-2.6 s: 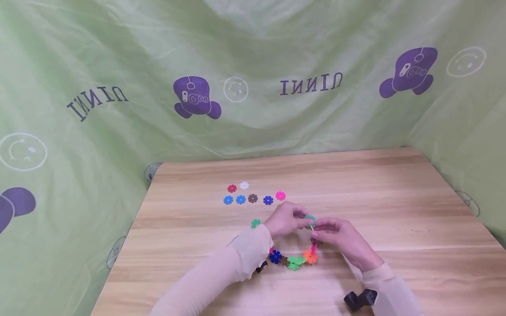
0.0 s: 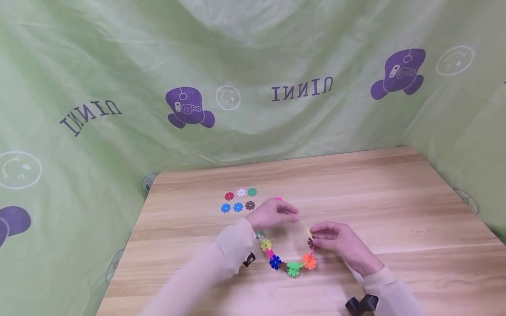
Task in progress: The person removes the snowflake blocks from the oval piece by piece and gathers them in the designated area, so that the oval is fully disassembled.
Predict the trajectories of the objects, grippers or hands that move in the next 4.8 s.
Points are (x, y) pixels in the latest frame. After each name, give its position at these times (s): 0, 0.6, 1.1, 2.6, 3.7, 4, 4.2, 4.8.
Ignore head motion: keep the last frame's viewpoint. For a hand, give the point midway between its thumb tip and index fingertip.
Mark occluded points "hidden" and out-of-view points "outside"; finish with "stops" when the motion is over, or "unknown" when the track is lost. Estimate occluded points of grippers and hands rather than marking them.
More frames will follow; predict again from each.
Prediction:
yellow snowflake block: (309, 233) (306, 229) (307, 227) (265, 189) stops
brown snowflake block: (312, 244) (310, 241) (312, 239) (313, 243) (310, 238) (310, 235) stops
left hand: (299, 216) (314, 234) (314, 232) (264, 191) (308, 237) (313, 243) stops

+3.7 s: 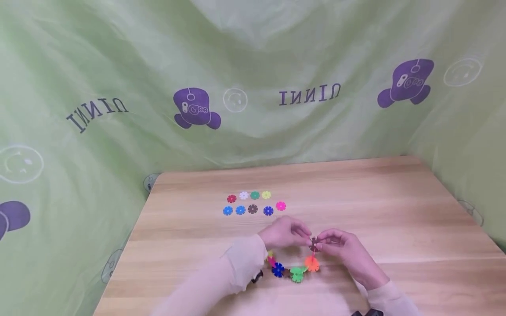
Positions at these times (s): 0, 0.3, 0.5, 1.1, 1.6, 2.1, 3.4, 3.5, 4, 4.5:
brown snowflake block: (315, 244) (315, 240) (316, 239) (314, 238) (315, 236) (316, 233) (277, 193) stops
pink snowflake block: (314, 255) (315, 253) (316, 253) (314, 250) (315, 247) (314, 246) (316, 248) (315, 248) (315, 238) (316, 239)
orange snowflake block: (312, 263) (314, 265) (316, 263) (314, 261) (314, 258) (314, 256) (315, 258) (314, 258) (314, 249) (315, 250)
light green snowflake block: (304, 269) (306, 270) (308, 269) (306, 266) (307, 265) (308, 262) (310, 265) (310, 265) (310, 257) (311, 257)
light green snowflake block: (296, 275) (299, 276) (301, 275) (299, 272) (300, 271) (301, 268) (304, 272) (304, 273) (306, 265) (307, 264)
brown snowflake block: (287, 272) (289, 274) (292, 273) (289, 269) (290, 269) (292, 267) (295, 272) (295, 273) (297, 267) (298, 265)
dark blue snowflake block: (278, 269) (280, 273) (282, 272) (281, 268) (282, 268) (283, 265) (286, 273) (286, 273) (288, 267) (289, 267)
left hand: (312, 242) (318, 249) (319, 247) (316, 245) (316, 242) (316, 238) (275, 195) (276, 194) (316, 236) (319, 243)

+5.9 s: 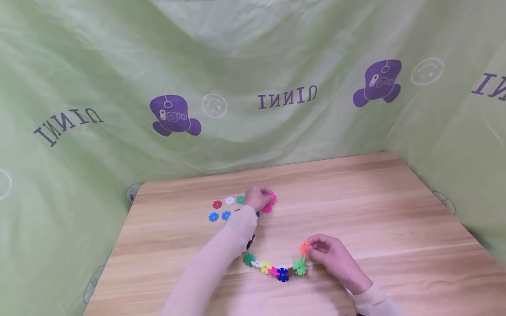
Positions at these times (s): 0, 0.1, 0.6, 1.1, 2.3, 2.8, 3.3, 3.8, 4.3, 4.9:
orange snowflake block: (305, 248) (305, 248) (304, 247) (302, 242) (300, 230) (284, 199) stops
light green snowflake block: (303, 260) (302, 260) (303, 258) (300, 253) (301, 247) (303, 250) (302, 250) (304, 249) (303, 246) (303, 241)
light green snowflake block: (300, 269) (299, 268) (299, 267) (297, 262) (299, 258) (301, 260) (299, 260) (299, 258) (299, 258) (303, 252)
brown snowflake block: (291, 271) (291, 271) (291, 270) (290, 266) (293, 264) (295, 267) (295, 267) (294, 264) (296, 263) (299, 258)
dark blue snowflake block: (283, 275) (283, 275) (283, 274) (283, 270) (286, 268) (288, 271) (288, 271) (287, 268) (289, 267) (294, 267)
left hand: (274, 198) (274, 197) (268, 192) (300, 236) (300, 231) (285, 203) (278, 197) (306, 241) (306, 249) (308, 246)

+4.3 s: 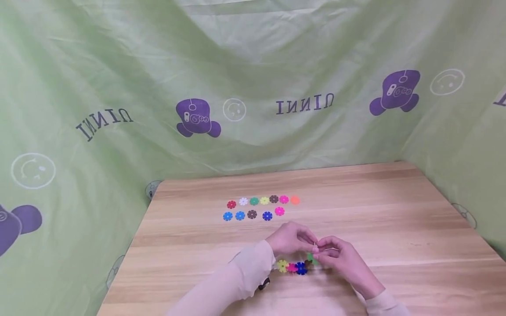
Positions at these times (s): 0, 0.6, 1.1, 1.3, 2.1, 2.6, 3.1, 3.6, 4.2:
chain of interlocked snowflake blocks: (290, 268) (295, 267) (300, 269) (300, 269) (299, 274) (293, 272) (293, 271) stops
light green snowflake block: (315, 248) (316, 242) (318, 240) (317, 239) (307, 221) (293, 213) (294, 210) stops
light green snowflake block: (311, 259) (315, 254) (316, 253) (315, 253) (320, 252) (316, 257) (317, 255) (318, 250) (319, 247)
brown snowflake block: (308, 264) (311, 260) (314, 259) (314, 260) (318, 262) (313, 265) (312, 264) (314, 259) (314, 258)
dark blue snowflake block: (301, 268) (306, 267) (311, 268) (311, 268) (314, 272) (308, 272) (307, 270) stops
left hand: (319, 251) (321, 248) (322, 246) (321, 246) (312, 227) (293, 211) (294, 208) (308, 227) (321, 255)

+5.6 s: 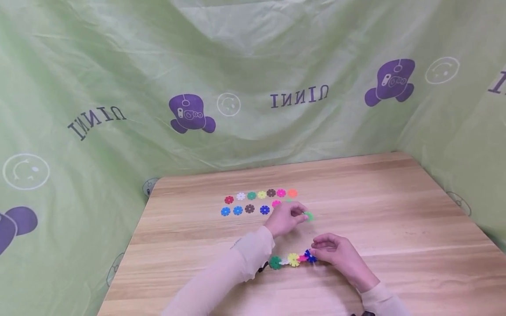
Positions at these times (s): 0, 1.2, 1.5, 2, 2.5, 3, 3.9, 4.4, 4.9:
chain of interlocked snowflake blocks: (294, 260) (296, 260) (295, 257) (296, 254) (300, 253) (301, 254) stops
light green snowflake block: (308, 216) (303, 206) stops
brown snowflake block: (313, 246) (316, 245) (315, 243) (315, 242) (318, 239) (308, 211) (306, 190) stops
dark blue snowflake block: (310, 255) (312, 254) (311, 250) (311, 249) (314, 248) (317, 247) (321, 247) (322, 247) (319, 243)
left hand: (311, 217) (307, 206) (317, 234) (319, 243) (323, 241) (317, 217) (306, 191) (304, 189) (322, 230)

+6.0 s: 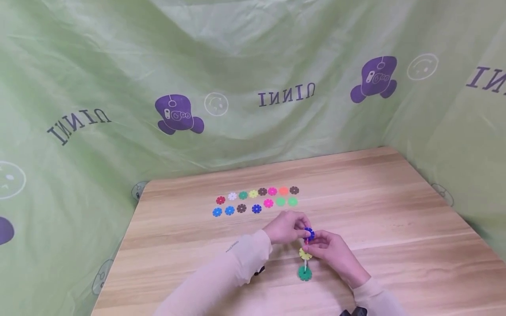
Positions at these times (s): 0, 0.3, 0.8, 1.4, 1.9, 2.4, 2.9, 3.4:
dark blue snowflake block: (310, 234) (309, 234) (312, 231) (310, 205) (306, 199) stops
left hand: (311, 236) (311, 237) (314, 231) (312, 208) (307, 197) (311, 211) (314, 244) (311, 244)

